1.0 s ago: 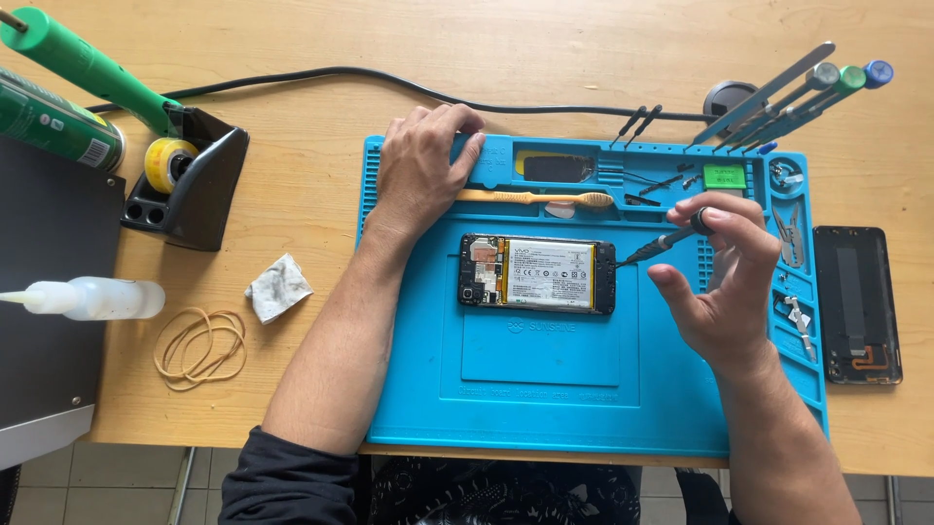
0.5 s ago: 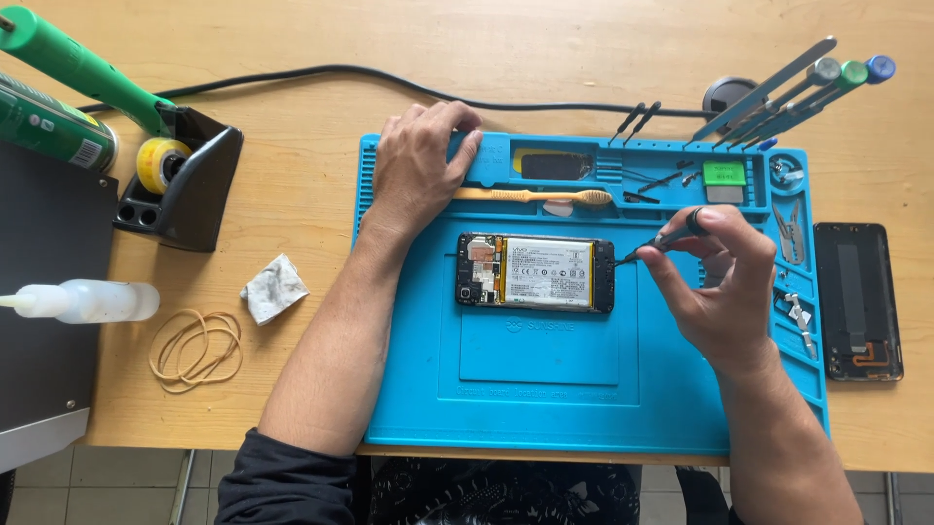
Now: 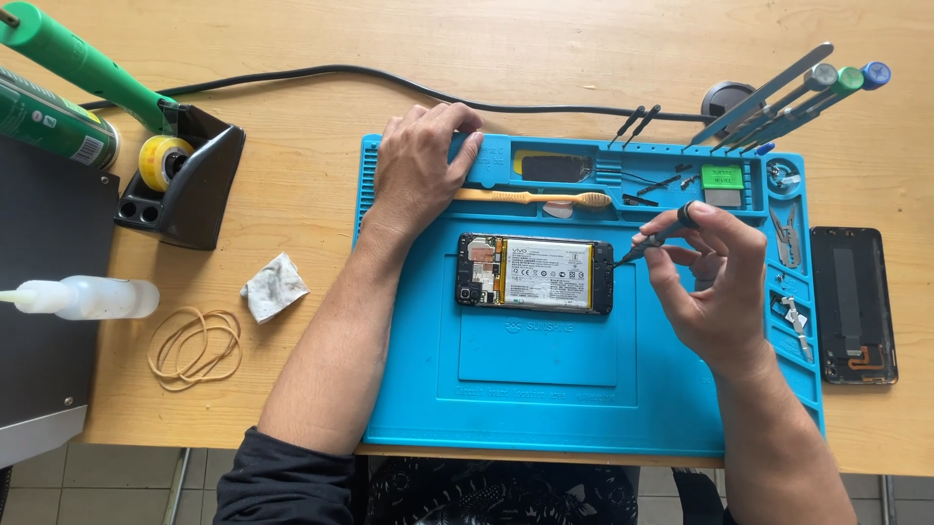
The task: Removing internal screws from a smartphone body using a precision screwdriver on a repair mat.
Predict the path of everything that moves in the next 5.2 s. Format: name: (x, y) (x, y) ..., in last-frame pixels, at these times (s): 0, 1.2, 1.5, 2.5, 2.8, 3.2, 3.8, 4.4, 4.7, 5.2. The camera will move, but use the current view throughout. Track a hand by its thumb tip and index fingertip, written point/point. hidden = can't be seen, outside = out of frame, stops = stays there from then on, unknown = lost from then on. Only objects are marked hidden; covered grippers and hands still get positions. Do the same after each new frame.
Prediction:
right hand: (649, 259)/(693, 216) (635, 261)/(697, 222) (643, 258)/(696, 217) (632, 294)/(696, 231) (640, 259)/(687, 217) (638, 256)/(690, 215) (649, 261)/(682, 213) (636, 260)/(694, 227) (632, 256)/(671, 206) (637, 263)/(705, 212)

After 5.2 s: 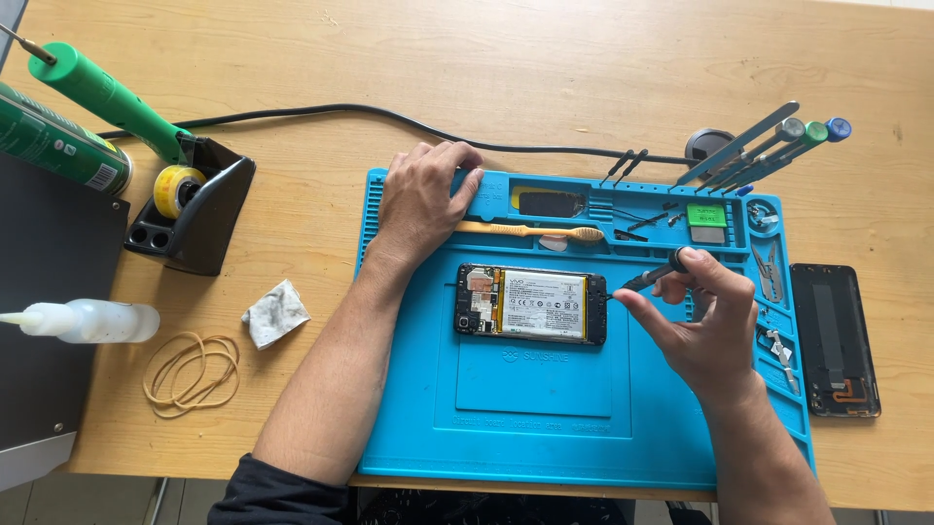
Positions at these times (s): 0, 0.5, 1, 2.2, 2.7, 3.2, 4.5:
dark precision screwdriver: (648, 277) (649, 278) (642, 271) (647, 274) (648, 267) (655, 268) (632, 266)
right hand: (630, 295)/(692, 248) (627, 296)/(688, 250) (635, 296)/(671, 248) (627, 286)/(688, 243) (634, 279)/(688, 230) (637, 282)/(692, 229) (606, 291)/(648, 246)

